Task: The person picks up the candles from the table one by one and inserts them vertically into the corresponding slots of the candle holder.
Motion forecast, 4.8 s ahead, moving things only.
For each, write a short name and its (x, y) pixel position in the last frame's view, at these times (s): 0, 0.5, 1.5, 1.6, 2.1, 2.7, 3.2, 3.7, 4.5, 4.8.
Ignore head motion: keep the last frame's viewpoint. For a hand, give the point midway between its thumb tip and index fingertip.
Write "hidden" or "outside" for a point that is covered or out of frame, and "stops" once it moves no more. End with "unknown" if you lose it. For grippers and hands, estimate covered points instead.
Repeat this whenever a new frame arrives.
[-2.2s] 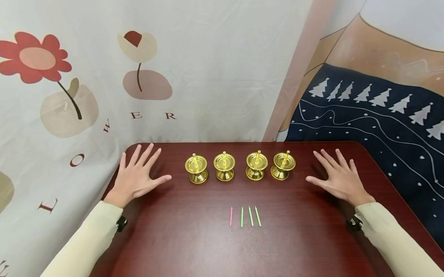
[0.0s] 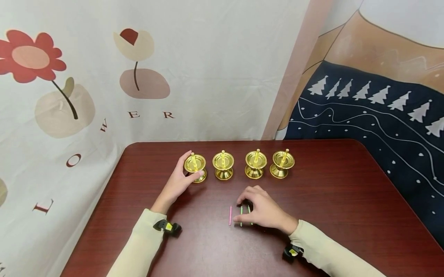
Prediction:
pink candle: (230, 215) (230, 215) (228, 214) (228, 214) (227, 215) (226, 211) (217, 201) (207, 186) (199, 158) (197, 151)
right hand: (230, 213) (224, 218) (223, 218) (223, 218) (224, 216) (225, 214) (215, 206) (205, 192) (194, 162) (191, 154)

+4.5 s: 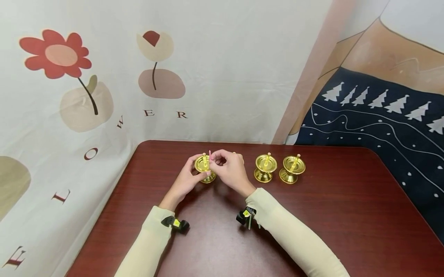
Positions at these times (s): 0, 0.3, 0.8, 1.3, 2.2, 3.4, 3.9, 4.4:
pink candle: (210, 158) (208, 152) (207, 147) (206, 148) stops
right hand: (205, 162) (202, 154) (199, 149) (198, 150) (198, 152) (203, 160) (226, 178) (248, 196)

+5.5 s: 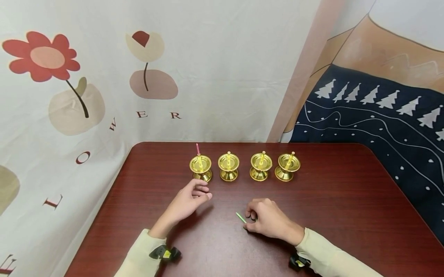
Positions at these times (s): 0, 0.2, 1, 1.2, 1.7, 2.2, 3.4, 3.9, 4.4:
green candle: (242, 219) (242, 219) (240, 224) (240, 222) (239, 211) (241, 196) (232, 157) (232, 146) (231, 146)
left hand: (202, 190) (209, 187) (213, 175) (215, 174) (218, 173) (221, 172) (222, 166) stops
right hand: (240, 223) (240, 225) (242, 226) (242, 225) (240, 215) (239, 201) (228, 163) (225, 151) (223, 151)

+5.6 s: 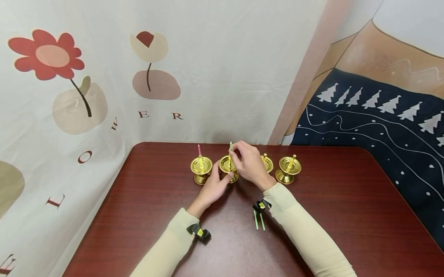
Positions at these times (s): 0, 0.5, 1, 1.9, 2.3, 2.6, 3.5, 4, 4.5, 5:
green candle: (256, 220) (256, 220) (256, 220) (256, 220) (256, 220) (256, 218) (253, 220) (252, 225) (256, 219) (265, 207)
left hand: (221, 166) (221, 166) (221, 166) (221, 172) (225, 181) (241, 185) (254, 177) (253, 170) (254, 168) (255, 167)
right hand: (225, 152) (225, 153) (225, 153) (250, 194) (250, 215) (250, 222) (250, 226) (252, 225) (257, 224) (265, 212)

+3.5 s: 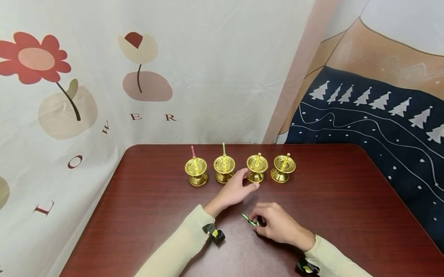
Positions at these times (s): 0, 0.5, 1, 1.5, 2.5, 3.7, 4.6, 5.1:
green candle: (249, 220) (247, 225) (252, 220) (260, 206) (260, 176) (261, 149) stops
left hand: (249, 177) (248, 170) (249, 168) stops
right hand: (246, 226) (248, 225) (253, 224) (260, 212) (257, 182) (254, 153) (253, 155) (253, 157)

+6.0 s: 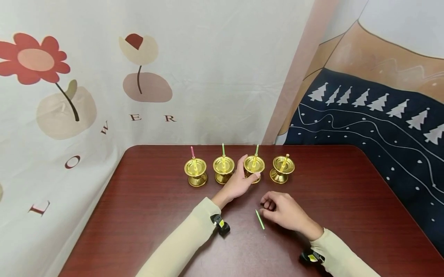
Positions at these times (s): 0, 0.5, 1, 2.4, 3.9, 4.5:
green candle: (260, 219) (259, 217) (261, 218) (278, 221) (300, 167) (300, 153)
left hand: (246, 164) (246, 164) (245, 172) (267, 182) (275, 171) (274, 167)
right hand: (255, 208) (253, 220) (256, 223) (279, 223) (295, 173) (291, 157)

